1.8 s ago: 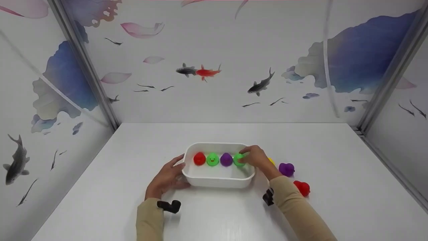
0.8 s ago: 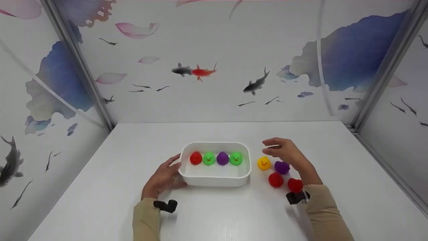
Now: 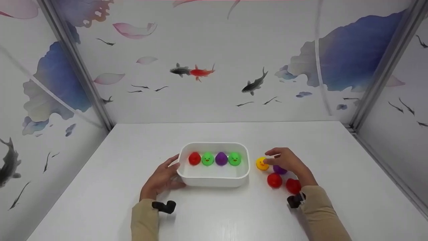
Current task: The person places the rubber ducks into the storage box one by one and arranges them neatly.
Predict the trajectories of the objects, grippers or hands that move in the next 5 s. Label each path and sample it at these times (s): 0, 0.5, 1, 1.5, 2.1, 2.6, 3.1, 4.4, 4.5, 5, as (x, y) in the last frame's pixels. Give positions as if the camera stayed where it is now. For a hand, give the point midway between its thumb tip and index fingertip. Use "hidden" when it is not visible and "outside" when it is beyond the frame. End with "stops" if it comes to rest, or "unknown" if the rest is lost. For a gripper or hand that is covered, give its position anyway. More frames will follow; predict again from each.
yellow rubber duck: (262, 163) (262, 164) (262, 163) (260, 157) (254, 153) (244, 153) (231, 156) (196, 165) (195, 166) (191, 171)
right hand: (267, 158) (265, 162) (265, 161) (262, 155) (256, 152) (247, 153) (233, 154) (199, 164) (198, 165) (194, 169)

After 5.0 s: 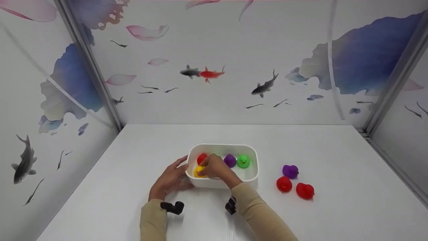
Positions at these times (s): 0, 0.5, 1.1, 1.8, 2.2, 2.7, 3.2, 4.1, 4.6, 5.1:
purple rubber duck: (290, 171) (290, 171) (290, 171) (290, 171) (290, 171) (290, 171) (291, 172) (290, 169) (290, 161) (278, 154)
right hand: (203, 171) (207, 168) (229, 171) (263, 154) (285, 149) (295, 155) (294, 166) (293, 167) (290, 159) (279, 153)

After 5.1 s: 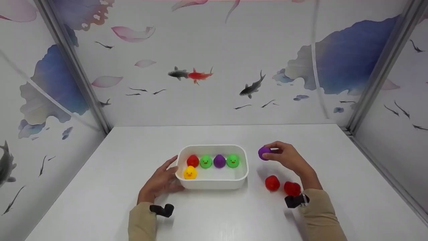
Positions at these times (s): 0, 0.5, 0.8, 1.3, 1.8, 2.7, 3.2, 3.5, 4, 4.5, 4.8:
purple rubber duck: (265, 153) (252, 153) (246, 156) (230, 158) (214, 162) (206, 173) stops
right hand: (267, 152) (254, 152) (247, 155) (232, 158) (215, 162) (206, 172) (204, 171) (209, 167) (236, 164) (258, 162) (264, 167)

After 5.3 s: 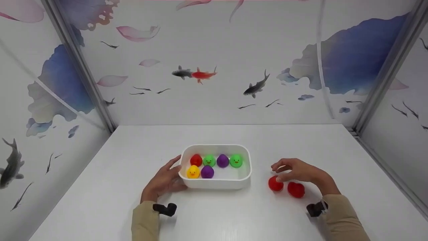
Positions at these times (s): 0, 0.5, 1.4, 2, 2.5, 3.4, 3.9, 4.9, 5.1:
red rubber duck: (276, 183) (276, 183) (274, 180) (268, 172) (262, 163) (242, 162) (227, 161) (223, 172) (223, 172)
right hand: (276, 174) (277, 180) (276, 178) (272, 170) (266, 161) (245, 160) (229, 160) (223, 170) (224, 170)

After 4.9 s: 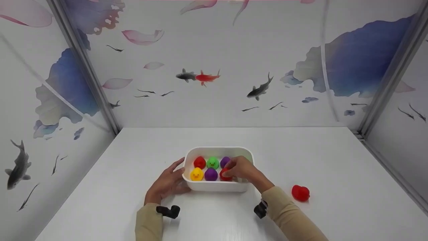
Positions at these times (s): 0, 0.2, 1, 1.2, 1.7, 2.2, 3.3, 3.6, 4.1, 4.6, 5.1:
red rubber duck: (300, 193) (300, 193) (300, 193) (300, 193) (300, 193) (300, 193) (300, 192) (299, 190) (295, 179) (285, 172) (273, 169)
right hand: (226, 172) (227, 172) (233, 163) (242, 161) (277, 163) (296, 170) (304, 191) (302, 186) (296, 176) (286, 169) (274, 166)

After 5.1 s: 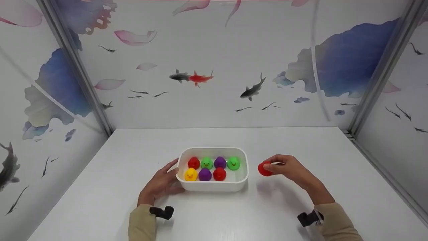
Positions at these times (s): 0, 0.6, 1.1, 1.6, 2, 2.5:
red rubber duck: (265, 168) (243, 165) (238, 165) (235, 169) (232, 172) (234, 175)
right hand: (267, 165) (245, 161) (240, 163) (237, 166) (234, 168) (234, 172)

